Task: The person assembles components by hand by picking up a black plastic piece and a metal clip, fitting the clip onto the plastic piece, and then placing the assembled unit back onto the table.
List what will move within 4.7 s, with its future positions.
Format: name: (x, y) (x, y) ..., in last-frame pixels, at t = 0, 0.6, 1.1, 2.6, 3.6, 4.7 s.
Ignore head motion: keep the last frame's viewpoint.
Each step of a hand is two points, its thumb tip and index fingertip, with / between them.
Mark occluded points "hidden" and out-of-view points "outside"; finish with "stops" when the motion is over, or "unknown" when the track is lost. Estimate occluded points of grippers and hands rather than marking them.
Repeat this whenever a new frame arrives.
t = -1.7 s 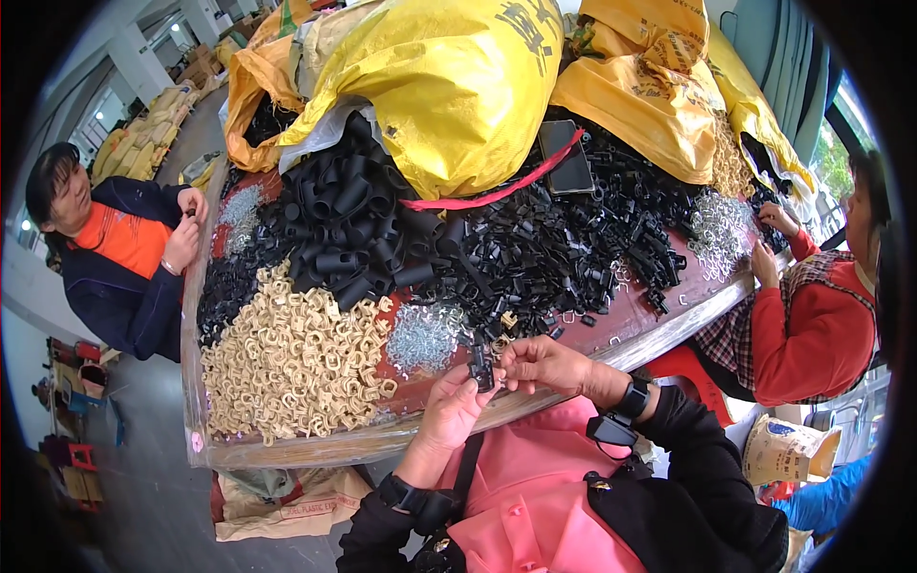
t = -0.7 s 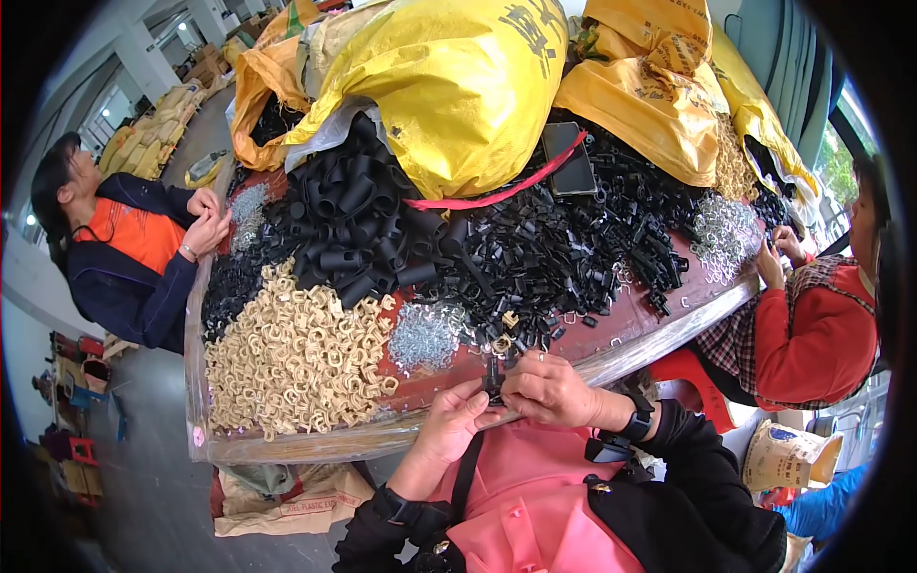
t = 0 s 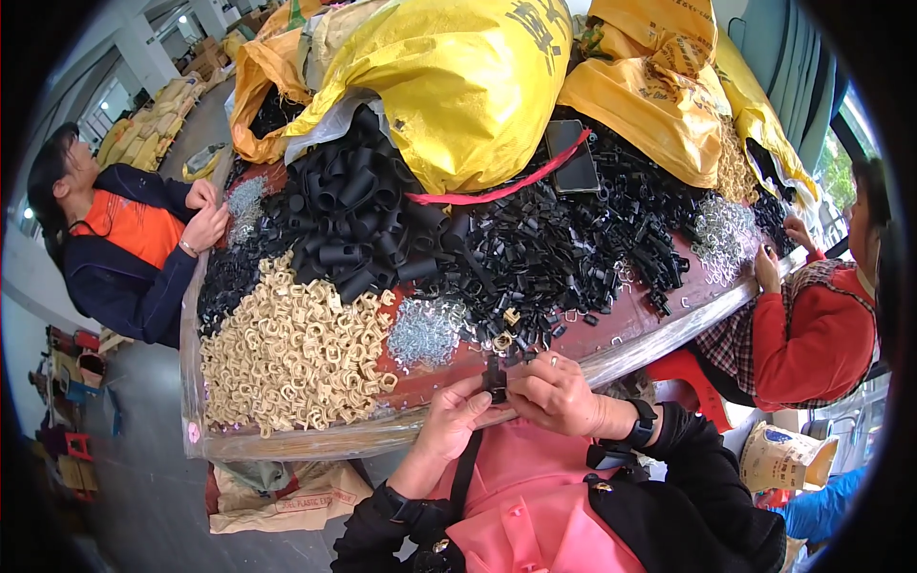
beige plastic ring: (512, 315) (512, 315) (512, 315) (510, 373) (483, 381) (494, 384)
right hand: (516, 401)/(515, 391) (519, 407)/(518, 396) (504, 389)/(509, 372) (523, 361)/(520, 364) (512, 309)/(513, 305) (506, 385)/(490, 344)

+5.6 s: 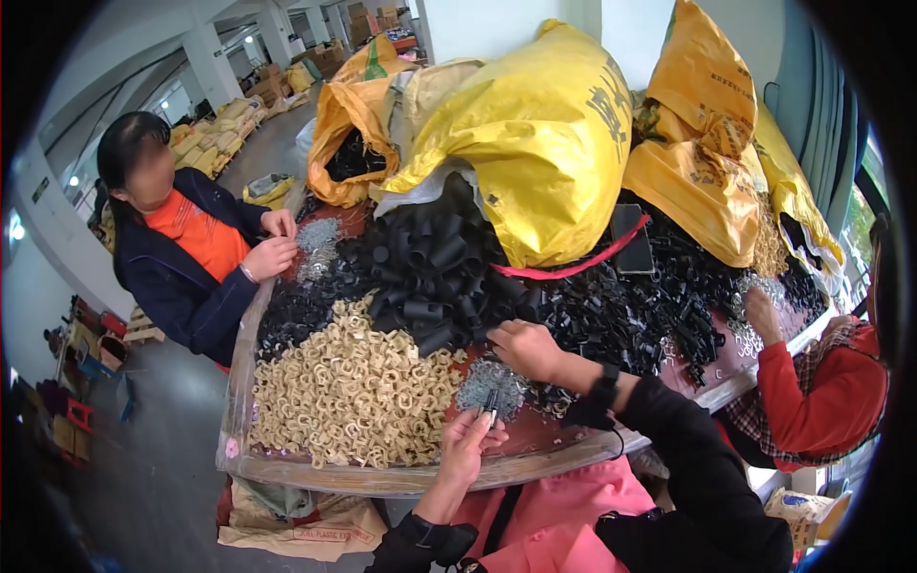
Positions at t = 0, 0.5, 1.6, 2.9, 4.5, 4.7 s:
black plastic piece: (489, 407) (471, 408) (538, 437) (563, 441) (600, 447) (585, 463)
black plastic tube with loop: hidden (511, 329) (567, 435) (588, 450) (619, 451) (605, 465)
black plastic half shell: (494, 405) (475, 406) (543, 435) hidden hidden hidden
left hand: (485, 418)/(495, 413) (469, 416)/(474, 409) (538, 439)/(540, 426) (564, 460)/(555, 414) (573, 442)/(556, 403) (583, 415)/(578, 388)
right hand: (503, 351)/(499, 343) (512, 349)/(505, 322) (575, 440)/(560, 424) (587, 468)/(557, 424) (631, 441)/(585, 423) (617, 465)/(573, 447)

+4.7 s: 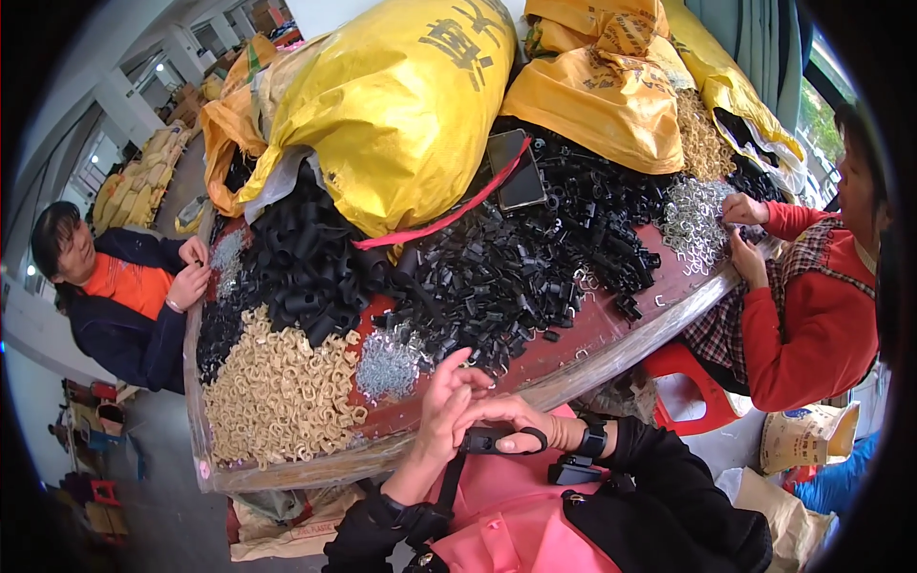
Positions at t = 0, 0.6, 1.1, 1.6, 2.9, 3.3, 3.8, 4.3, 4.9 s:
black plastic tube with loop: (496, 441) (555, 422) hidden hidden hidden hidden hidden hidden hidden
black plastic piece: hidden hidden hidden hidden hidden (469, 339) (435, 370) (421, 363) (424, 390)
left hand: (460, 387)/(466, 352) (506, 404)/(503, 372) (466, 396)/(466, 375) (356, 329)/(350, 315) (526, 364)/(521, 341) (471, 337)/(475, 325) (421, 362)/(435, 360) (421, 355)/(425, 346) (413, 396)/(426, 379)
right hand: (506, 442)/(459, 423) (548, 429)/(532, 426) (610, 441)/(608, 422) (578, 425)/(560, 416) (544, 349)/(552, 330) (533, 368)/(536, 348) (476, 386)/(473, 379) (464, 388)/(468, 385) (473, 387)/(470, 379)

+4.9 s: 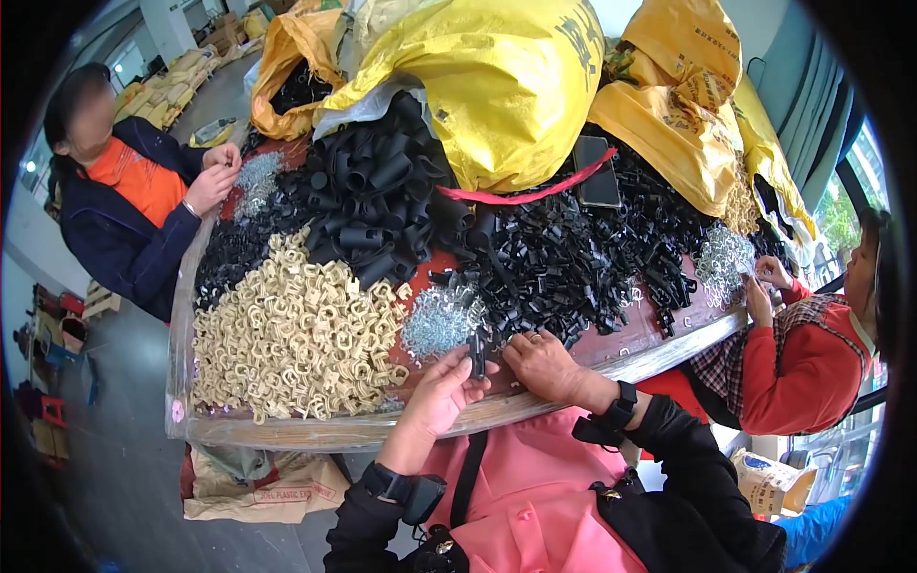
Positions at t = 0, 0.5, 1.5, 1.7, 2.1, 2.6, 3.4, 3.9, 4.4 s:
black plastic piece: (477, 358) (502, 372) (527, 354) (532, 351) (531, 380) (527, 379) (529, 376) (526, 372) (533, 383)
left hand: (466, 362)/(478, 347) (489, 374)/(501, 364) (511, 342)/(505, 326) (521, 355)/(522, 343) (518, 383)/(526, 365) (510, 386)/(521, 369) (514, 382)/(523, 366) (507, 377)/(517, 365) (523, 393)/(529, 380)
right hand: (516, 365)/(514, 356) (514, 386)/(518, 378) (560, 355)/(559, 357) (553, 358)/(551, 360) (536, 378)/(523, 375) (532, 376)/(532, 384) (535, 370)/(534, 378) (543, 385)/(548, 374) (542, 400)/(543, 392)

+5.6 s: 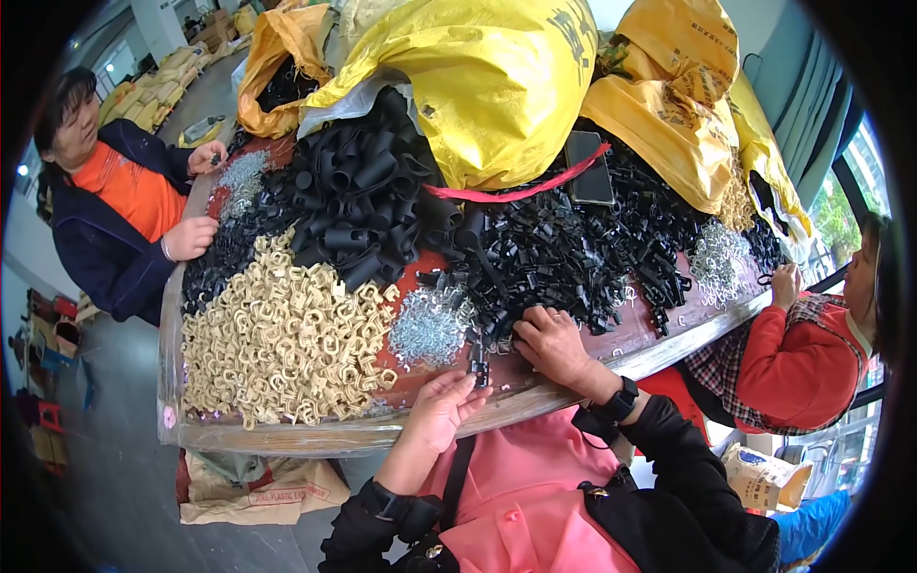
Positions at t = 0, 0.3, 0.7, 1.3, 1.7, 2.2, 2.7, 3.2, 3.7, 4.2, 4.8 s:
black plastic piece: (479, 367) (478, 361) (476, 358) (492, 344) (488, 342) (508, 361) (514, 372) (514, 373) (488, 366) (493, 360) (508, 372)
beige plastic ring: (523, 345) (523, 345) (523, 345) (523, 345) (523, 345) (523, 345) (523, 345) (523, 345) (516, 347) (515, 365) (522, 387)
left hand: (468, 378)/(472, 375) (465, 371)/(470, 369) (463, 373)/(468, 370) (475, 358)/(484, 349) (470, 354)/(478, 345) (491, 378)/(502, 362) (499, 386)/(510, 371) (504, 388)/(513, 377) (480, 379)/(484, 368) (482, 374)/(494, 359) (496, 388)/(503, 372)
right hand: (521, 345)/(521, 329) (509, 356)/(509, 342) (511, 342)/(514, 336) (509, 353)/(510, 360) (505, 352)/(507, 349) (524, 377)/(526, 375) (527, 391)/(530, 382) (526, 401)/(533, 389) (522, 355)/(523, 338) (516, 376)/(512, 361) (520, 403)/(526, 385)

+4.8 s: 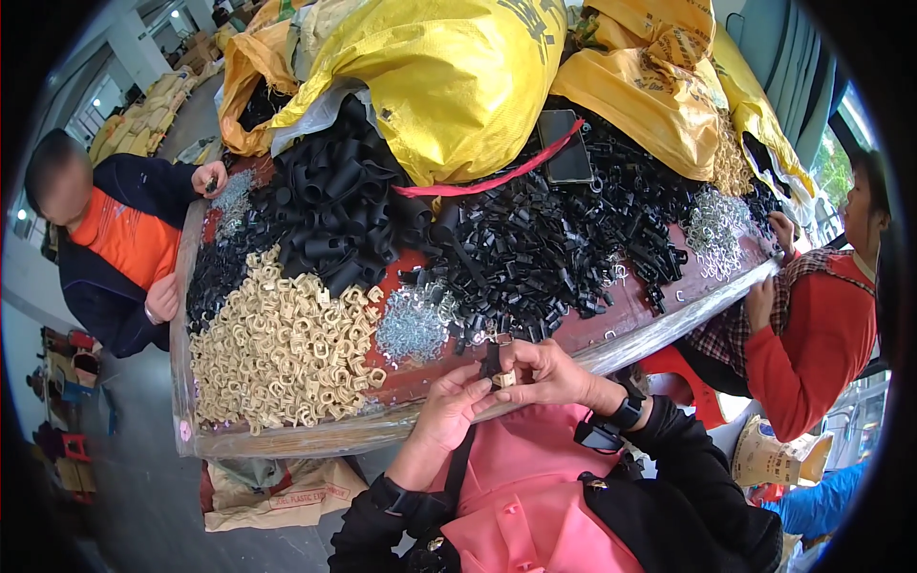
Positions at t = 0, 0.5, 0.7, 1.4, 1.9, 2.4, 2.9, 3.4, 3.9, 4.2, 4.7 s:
black plastic piece: (491, 364) (490, 369) (488, 369) (458, 354) (464, 341) (477, 349) (497, 367) (489, 355) (481, 344) (487, 347) (494, 363)
beige plastic ring: (504, 378) (497, 390) (491, 390) (456, 372) (467, 356) (484, 365) (499, 375) (489, 367) (485, 354) (489, 356) (494, 371)
black plastic half shell: hidden hidden hidden hidden hidden (488, 344) (505, 363) (495, 352) (489, 343) (493, 347) (500, 362)
left hand: (481, 381)/(489, 364) (483, 390)/(491, 371) (479, 390)/(486, 373) (453, 374)/(461, 367) (462, 359)/(465, 348) (479, 370)/(486, 357) (493, 378)/(503, 367) (483, 373)/(489, 355) (478, 359)/(483, 344) (482, 360)/(491, 347) (484, 369)/(498, 364)
right hand: (503, 395)/(510, 376) (500, 393)/(503, 382) (498, 381)/(507, 375) (509, 381)/(512, 367) (507, 357)/(502, 341) (497, 371)/(497, 357) (504, 394)/(500, 363) (505, 385)/(498, 361) (505, 355)/(505, 341) (500, 361)/(498, 344) (492, 385)/(496, 364)

